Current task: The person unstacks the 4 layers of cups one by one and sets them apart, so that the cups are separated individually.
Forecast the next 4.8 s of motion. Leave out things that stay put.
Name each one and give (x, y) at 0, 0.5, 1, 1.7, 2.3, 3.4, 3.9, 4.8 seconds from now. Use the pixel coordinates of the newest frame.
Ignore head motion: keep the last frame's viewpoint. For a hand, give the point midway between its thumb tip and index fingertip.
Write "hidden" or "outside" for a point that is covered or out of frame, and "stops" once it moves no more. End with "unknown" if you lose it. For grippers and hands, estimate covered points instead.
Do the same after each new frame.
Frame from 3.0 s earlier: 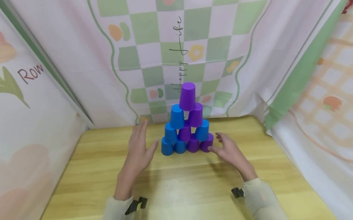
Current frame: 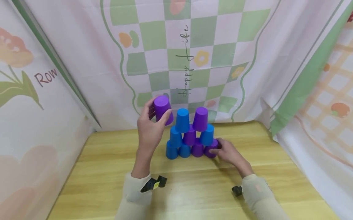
purple plastic cup: (163, 110) (146, 121) (134, 137) (116, 151) (110, 156) (109, 159) stops
left hand: (172, 104) (152, 115) (141, 133) (123, 147) (116, 153) (115, 157) (115, 158) (115, 160)

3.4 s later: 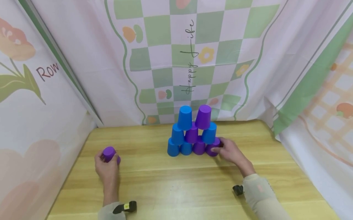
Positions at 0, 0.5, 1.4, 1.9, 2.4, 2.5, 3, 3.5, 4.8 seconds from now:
left hand: (117, 153) (117, 155) (117, 156) (113, 152) (116, 145) (118, 144) (127, 139) (142, 136) (178, 119)

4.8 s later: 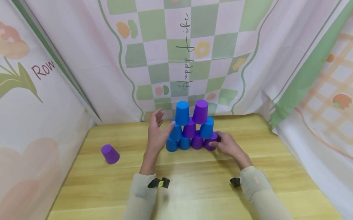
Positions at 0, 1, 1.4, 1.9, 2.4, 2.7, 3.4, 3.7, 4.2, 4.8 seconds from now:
blue plastic cup: (182, 113) (182, 113) (182, 113) (182, 113) (181, 113) (179, 112) (174, 113) (168, 113) (160, 114) (146, 120)
left hand: (175, 115) (189, 107) (190, 107) (190, 108) (189, 108) (188, 107) (181, 108) (176, 109) (167, 108) (152, 115)

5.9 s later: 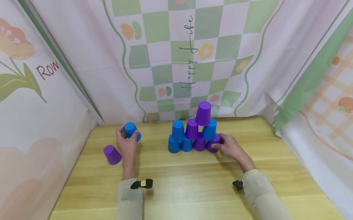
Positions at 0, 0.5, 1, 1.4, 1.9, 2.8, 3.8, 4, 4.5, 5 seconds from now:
blue plastic cup: (132, 131) (129, 133) (127, 134) (124, 136) stops
left hand: (139, 128) (136, 130) (134, 132) (131, 134) (131, 133) (130, 130) (131, 130) (134, 130) (135, 128) (144, 125)

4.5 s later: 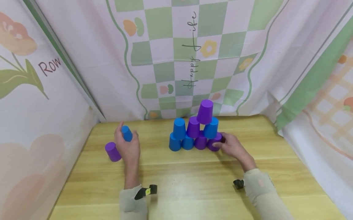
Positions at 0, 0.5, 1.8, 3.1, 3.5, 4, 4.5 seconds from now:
left hand: (137, 126) (146, 123) (191, 112) (213, 107) stops

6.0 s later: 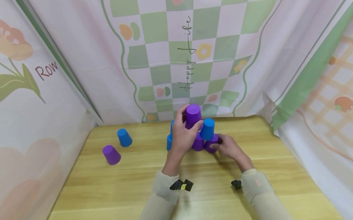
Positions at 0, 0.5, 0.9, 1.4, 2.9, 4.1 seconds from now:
purple plastic cup: (194, 117) (186, 117) (174, 116) (166, 118) (148, 125) (139, 135)
left hand: (203, 113) (194, 113) (183, 112) (173, 114) (156, 122) (146, 133)

